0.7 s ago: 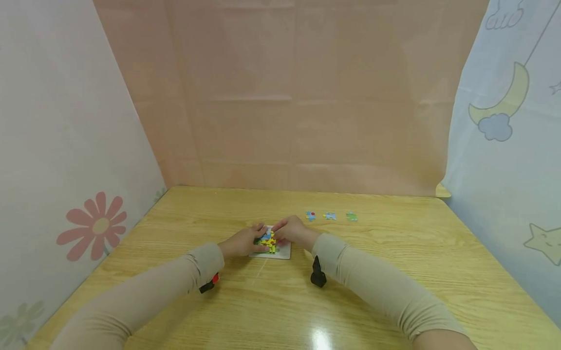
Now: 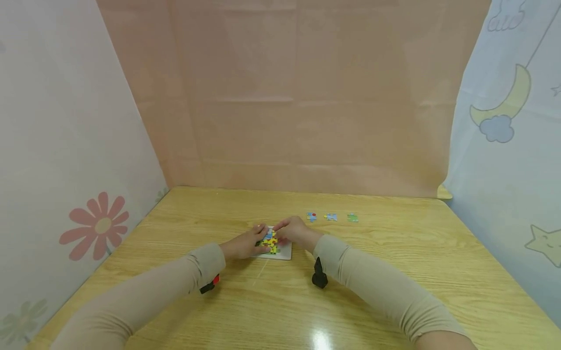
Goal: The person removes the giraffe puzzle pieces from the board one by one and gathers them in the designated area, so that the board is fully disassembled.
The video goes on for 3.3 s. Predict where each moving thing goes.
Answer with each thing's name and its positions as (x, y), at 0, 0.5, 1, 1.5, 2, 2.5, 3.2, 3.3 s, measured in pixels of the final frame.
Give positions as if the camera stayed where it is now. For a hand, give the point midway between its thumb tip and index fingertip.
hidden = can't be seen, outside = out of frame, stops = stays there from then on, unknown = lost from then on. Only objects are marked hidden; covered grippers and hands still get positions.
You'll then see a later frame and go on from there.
yellow and blue puzzle piece: (272, 237) (271, 238) (272, 236) (284, 230) (300, 225) (317, 226) (335, 234) (335, 235)
right hand: (277, 236) (277, 237) (278, 234) (288, 228) (306, 222) (325, 224) (341, 233) (342, 234)

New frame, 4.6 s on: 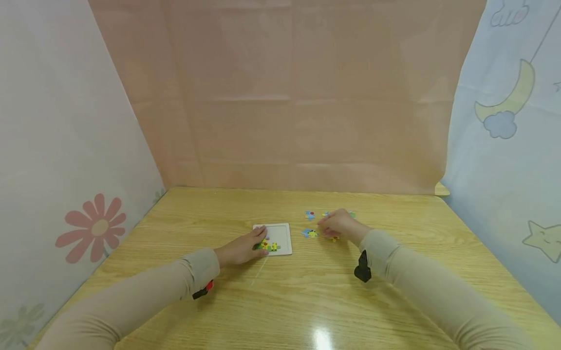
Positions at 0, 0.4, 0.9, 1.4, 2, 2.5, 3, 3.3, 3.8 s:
yellow and green giraffe legs puzzle piece: (273, 247) (273, 247) (273, 247) (272, 247) (272, 245) (291, 232) (322, 223) (331, 225) (349, 227)
right hand: (324, 229) (298, 233) (280, 244) (277, 251) (276, 247) (298, 231) (331, 222) (342, 223) (359, 226)

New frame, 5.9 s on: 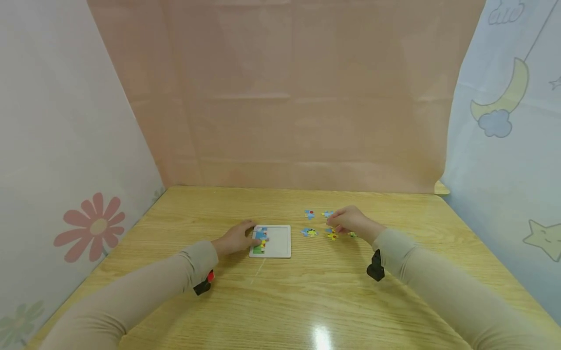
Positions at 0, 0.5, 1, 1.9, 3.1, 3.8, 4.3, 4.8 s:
right hand: (332, 225) (292, 231) (273, 242) (273, 241) (271, 237) (269, 232) stops

